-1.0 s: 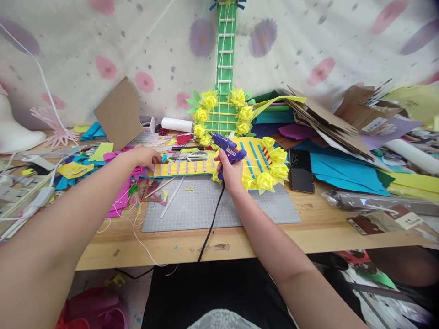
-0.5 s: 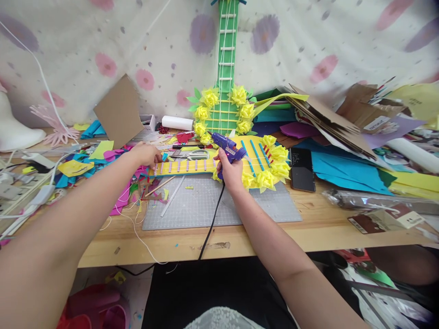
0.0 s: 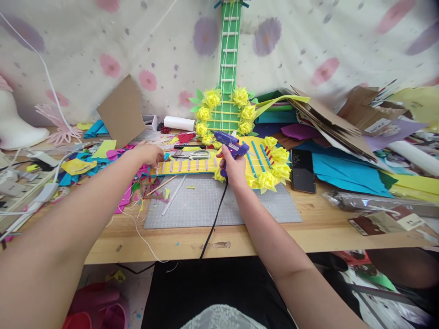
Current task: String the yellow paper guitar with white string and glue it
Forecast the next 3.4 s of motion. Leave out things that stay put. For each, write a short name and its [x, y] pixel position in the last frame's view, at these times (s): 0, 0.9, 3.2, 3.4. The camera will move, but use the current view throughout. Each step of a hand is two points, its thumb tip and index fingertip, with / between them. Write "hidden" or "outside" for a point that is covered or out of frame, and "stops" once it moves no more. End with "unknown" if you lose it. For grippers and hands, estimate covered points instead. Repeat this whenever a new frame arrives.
purple glue gun: [232, 145] [258, 139] [282, 124] [272, 122]
yellow paper scrap: [78, 166] [78, 166] [111, 88] [202, 141]
blue paper strip: hidden hidden [54, 51] [138, 148]
left hand: [156, 169]/[165, 161] [182, 162]/[176, 157] [115, 96]/[111, 91] [198, 140]/[198, 142]
right hand: [224, 145]/[220, 157] [247, 144]/[249, 153] [270, 128]/[272, 133] [258, 124]/[260, 130]

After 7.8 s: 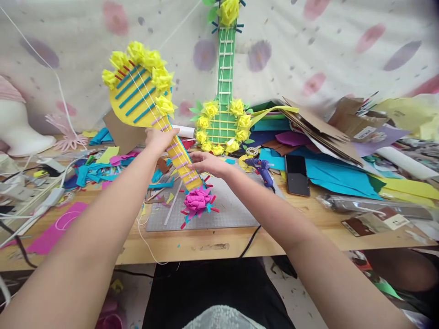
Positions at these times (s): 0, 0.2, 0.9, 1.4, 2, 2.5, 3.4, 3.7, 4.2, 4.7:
yellow paper guitar: hidden [165, 129] [157, 142] [145, 153] [155, 164] [150, 169] [153, 171] stops
long white string: [139, 228] [139, 228] [139, 228] [139, 228] [139, 228] [141, 229] [166, 167] [176, 143] [184, 152] [194, 137]
right hand: [187, 168]/[185, 162] [194, 171]/[190, 165] [206, 176]/[198, 172] [212, 154]/[209, 145] [197, 174]/[189, 154] [195, 176]/[192, 157] [168, 173]/[168, 175] [208, 135]/[212, 145] [170, 160]/[173, 161] [230, 116]/[229, 121]

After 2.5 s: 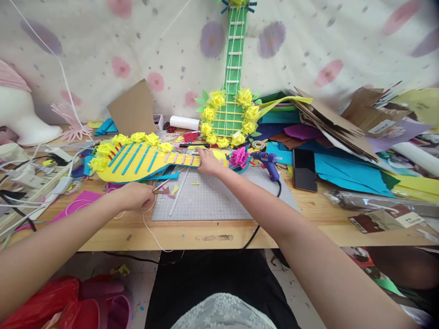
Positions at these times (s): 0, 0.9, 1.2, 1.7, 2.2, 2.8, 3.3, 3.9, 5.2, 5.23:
long white string: [146, 218] [172, 155] [182, 131] [191, 140] [201, 124] [154, 131] [186, 157] [192, 158] [172, 183] [171, 183]
left hand: [139, 204]/[142, 210] [186, 136]/[183, 132] [152, 128]/[152, 125] [195, 123]/[193, 125] [162, 136]/[155, 141] [90, 73]/[99, 69] [188, 124]/[187, 121] [171, 126]/[174, 132] [144, 110]/[153, 118] [145, 112]/[154, 119]
right hand: [199, 168]/[196, 149] [172, 164]/[172, 166] [215, 124]/[218, 135] [175, 150]/[178, 151] [238, 104]/[236, 110] [235, 113]/[234, 119] [202, 111]/[199, 126] [218, 136]/[234, 137] [159, 190]/[166, 190] [157, 192]/[165, 191]

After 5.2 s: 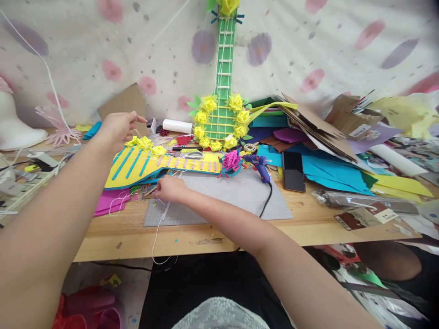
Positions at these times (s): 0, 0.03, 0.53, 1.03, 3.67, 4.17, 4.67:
long white string: [163, 187] [163, 187] [168, 163] [194, 132] [197, 165] [196, 163] [186, 156]
left hand: [135, 114]/[145, 123] [137, 116]/[145, 124] [160, 136]/[165, 148] [166, 149]/[158, 155] unknown
right hand: [152, 195]/[159, 195] [150, 196]/[158, 195] [164, 139]/[169, 141] [255, 97]/[254, 97] [195, 151]/[198, 156] [191, 145]/[194, 150] [192, 160]/[198, 163]

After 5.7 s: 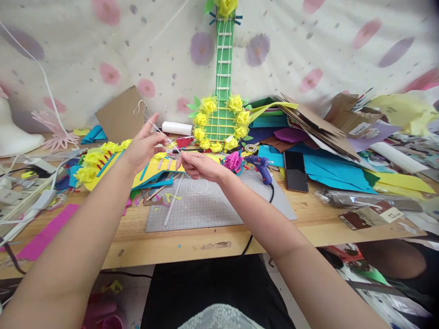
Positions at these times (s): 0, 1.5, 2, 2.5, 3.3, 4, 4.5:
long white string: [175, 146] [151, 153] [143, 167] [146, 162] [159, 159] [154, 154] [162, 156]
left hand: [166, 137]/[161, 116] [63, 137]/[53, 129] unknown
right hand: [180, 153]/[180, 167] [209, 162]/[218, 173] [207, 177]/[215, 186] [209, 176]/[216, 187] [226, 163]/[239, 174] [225, 152]/[241, 159] [231, 147]/[243, 155]

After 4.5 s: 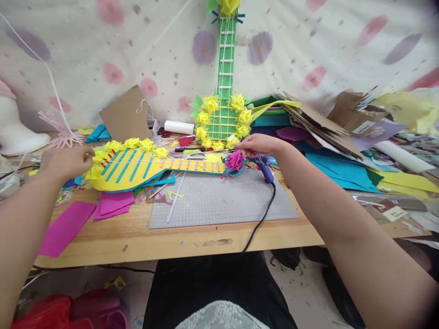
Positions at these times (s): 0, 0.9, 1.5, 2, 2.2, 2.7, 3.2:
long white string: [165, 154] [175, 153] [194, 180] [211, 181] stops
right hand: [232, 145]/[244, 153] [241, 145]/[252, 156] [204, 171]/[207, 178] [224, 190]/[224, 183] [221, 188]/[224, 183] [222, 185]/[223, 187] [228, 184]/[227, 185]

